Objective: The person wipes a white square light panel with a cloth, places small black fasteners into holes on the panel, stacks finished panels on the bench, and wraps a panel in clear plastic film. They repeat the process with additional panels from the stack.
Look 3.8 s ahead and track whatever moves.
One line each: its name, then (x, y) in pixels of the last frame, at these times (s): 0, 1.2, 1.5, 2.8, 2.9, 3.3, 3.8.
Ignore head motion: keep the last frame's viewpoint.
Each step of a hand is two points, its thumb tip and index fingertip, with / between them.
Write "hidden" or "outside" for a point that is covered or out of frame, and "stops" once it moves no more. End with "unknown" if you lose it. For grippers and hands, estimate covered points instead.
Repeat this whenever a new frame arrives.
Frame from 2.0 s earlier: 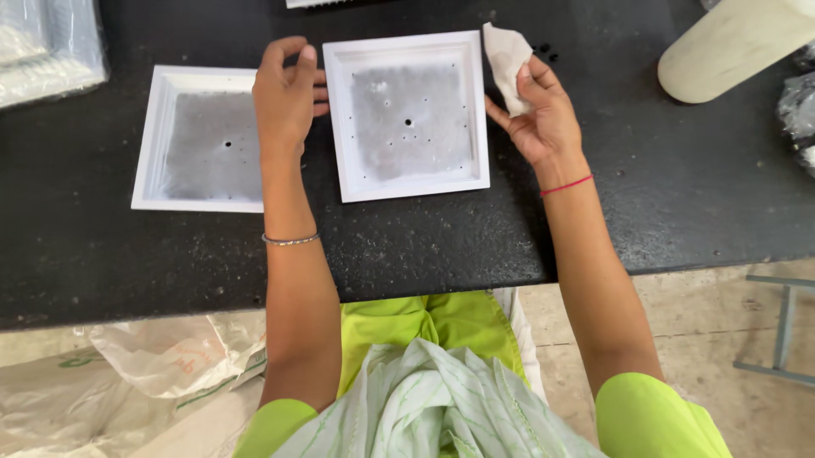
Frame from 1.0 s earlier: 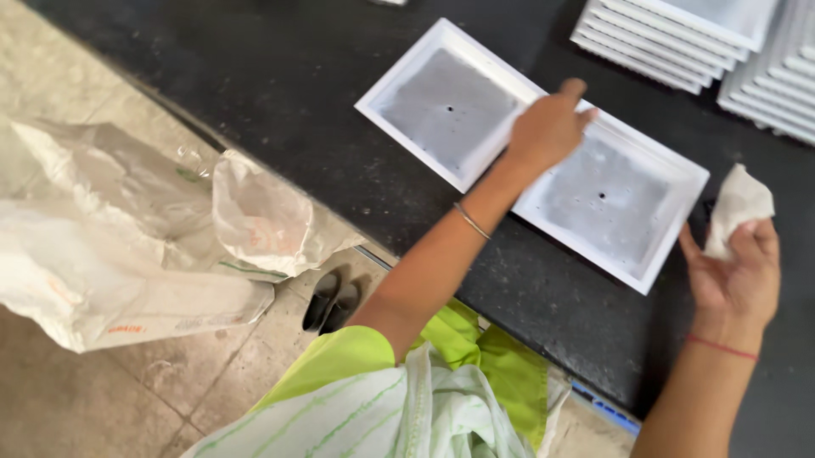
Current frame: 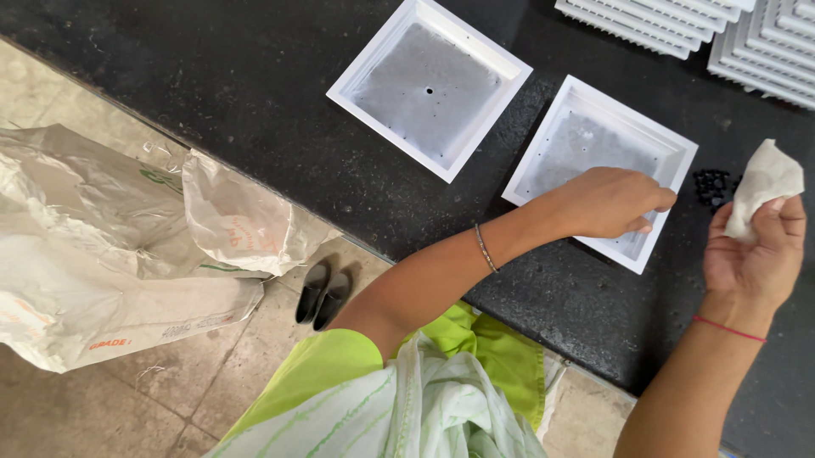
white square light panel: (600, 170) (613, 174) (615, 175) (634, 173) (636, 174) (718, 172) (647, 94)
white wiping cloth: (765, 184) (791, 197) (805, 195) outside outside outside outside
left hand: (644, 229)/(647, 210) (650, 225)/(656, 203) (643, 246)/(649, 217) (595, 268)/(614, 237) (599, 261)/(615, 237) (705, 234)/(719, 220) (646, 39)/(649, 40)
right hand: (769, 206)/(778, 192) (786, 202)/(793, 191) (793, 202)/(798, 192) (813, 232)/outside (814, 235)/outside outside outside

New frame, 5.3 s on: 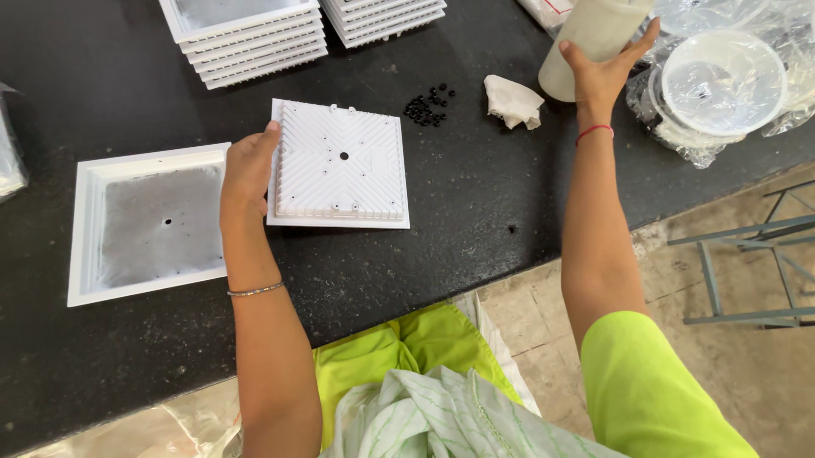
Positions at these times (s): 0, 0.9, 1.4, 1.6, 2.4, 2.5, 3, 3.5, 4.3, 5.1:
white square light panel: (340, 163) (344, 162) (339, 160) (337, 162) (325, 162) (328, 157) (404, 138) outside outside outside
left hand: (275, 123)/(287, 141) (287, 126)/(290, 149) (281, 123)/(282, 147) (279, 126)/(279, 150) (257, 127)/(273, 134) (259, 126)/(274, 122) (348, 114)/(356, 118) (415, 0)/outside outside outside
right hand: (566, 41)/(668, 1) (500, 67)/(502, 55) (451, 84)/(451, 77) (451, 96)/(451, 87) (452, 90)/(451, 82) (456, 86)/(456, 80) (513, 66)/(514, 62) (522, 63)/(520, 59) (531, 39)/(528, 36) (529, 46)/(527, 43)

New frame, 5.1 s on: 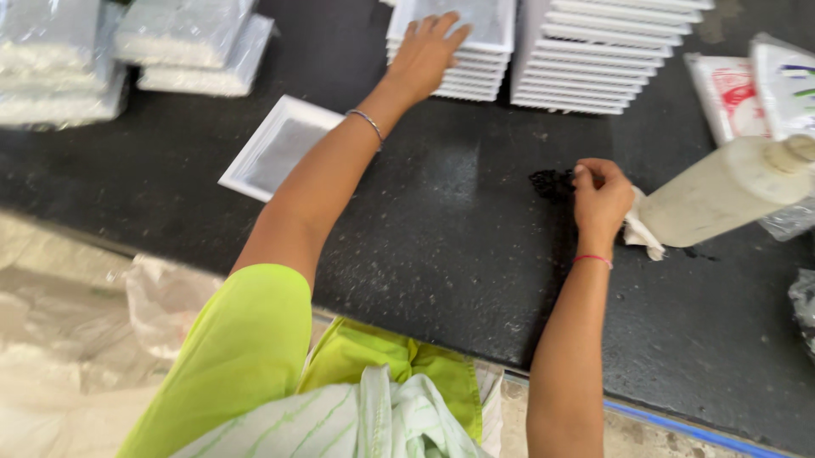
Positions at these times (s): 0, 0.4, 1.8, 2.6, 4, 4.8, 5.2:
white square light panel: (452, 18) (470, 32) stops
white square light panel: (287, 153) (287, 153) (423, 160) (400, 162) (371, 172) (352, 169) (348, 170)
small black fastener: hidden hidden hidden hidden (515, 173) (338, 157) (336, 159)
left hand: (458, 59)/(474, 24) (395, 193)/(392, 163) (368, 135)/(385, 135) (351, 120)/(352, 139) (324, 117)/(323, 140) (313, 116)/(311, 138) (313, 116)/(309, 142)
right hand: (582, 168)/(583, 165) (572, 173)/(573, 170) (506, 168)/(465, 179) (480, 144)/(462, 164) (522, 177)/(530, 171) (344, 161)/(338, 149) (340, 164)/(337, 152)

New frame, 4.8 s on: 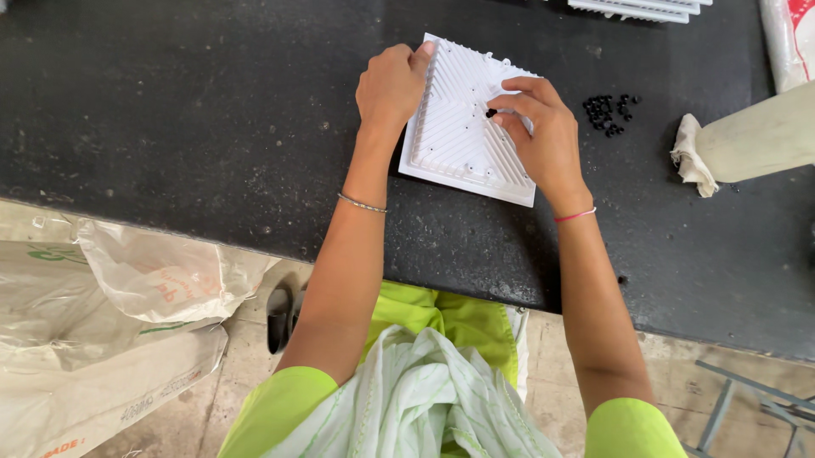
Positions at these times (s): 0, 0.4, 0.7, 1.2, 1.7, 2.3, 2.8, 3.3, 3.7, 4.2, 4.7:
white square light panel: (474, 121) (470, 122) (470, 122) (465, 125) (452, 126) (456, 122) (464, 134) (498, 119) (533, 111) (514, 82) (483, 74)
small black fastener: (490, 113) (486, 115) (486, 115) (473, 118) (463, 118) (465, 114) (476, 126) (510, 120) (534, 124) (509, 85) (478, 76)
left hand: (429, 45)/(412, 76) (428, 46)/(411, 82) (428, 48)/(411, 84) (418, 51)/(404, 82) (402, 52)/(391, 81) (404, 46)/(392, 79) (414, 66)/(404, 79) (450, 50)/(446, 54) (484, 41)/(478, 39) (374, 17)/(437, 27) (420, 43)/(461, 34)
right hand: (497, 119)/(495, 103) (491, 123)/(490, 106) (489, 123)/(490, 107) (484, 114)/(483, 91) (466, 124)/(463, 39) (471, 122)/(463, 39) (482, 129)/(512, 37) (595, 114)/(585, 108) (593, 146)/(581, 121) (567, 137)/(564, 131) (529, 152)/(521, 145)

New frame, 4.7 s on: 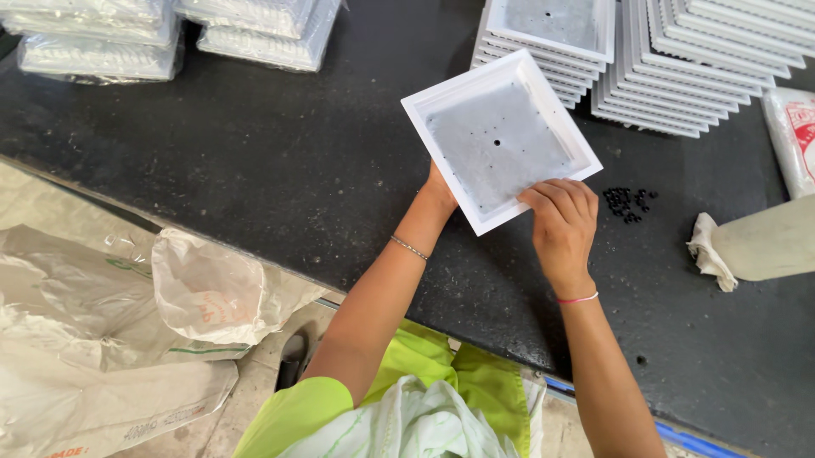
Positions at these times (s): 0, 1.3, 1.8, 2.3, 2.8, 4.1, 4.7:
white square light panel: (500, 141) (434, 110) (419, 99) (379, 87) outside outside (566, 6)
small black fastener: (497, 142) (431, 114) (412, 104) (355, 90) hidden hidden hidden
left hand: (454, 117)/(488, 113) (394, 107)/(432, 91) (371, 113)/(401, 90) (339, 100)/(350, 86) (308, 69)/(328, 45) (335, 64)/(354, 50) (307, 39)/(304, 56)
right hand: (532, 201)/(525, 193) (558, 189)/(560, 174) (424, 189)/(430, 162) (369, 137)/(363, 123) (496, 13)/(486, 5) (482, 58)/(496, 31) (563, 163)/(562, 161)

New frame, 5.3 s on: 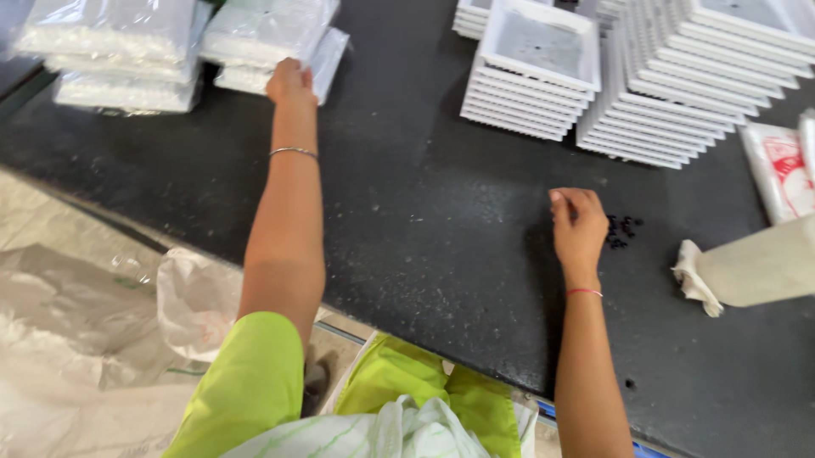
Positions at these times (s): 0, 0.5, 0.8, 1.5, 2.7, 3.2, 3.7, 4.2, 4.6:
plastic-wrapped pack of white panels: (267, 28) (279, 32) (334, 60) (385, 218) (428, 237) (430, 243) (423, 217) (410, 214) (404, 210)
left hand: (293, 43)/(290, 45) (293, 37)/(287, 45) (311, 108)/(311, 106) (323, 282)/(334, 240) (420, 212)/(423, 194) (421, 206)/(418, 201) (402, 271)/(408, 224) (374, 232)/(395, 222) (366, 219)/(382, 238)
right hand: (557, 193)/(556, 194) (566, 193)/(567, 195) (561, 202)/(558, 202) (417, 236)/(435, 189) (442, 237)/(449, 208) (467, 228)/(473, 225) (440, 278)/(452, 218) (444, 224)/(430, 233) (443, 209)/(426, 235)

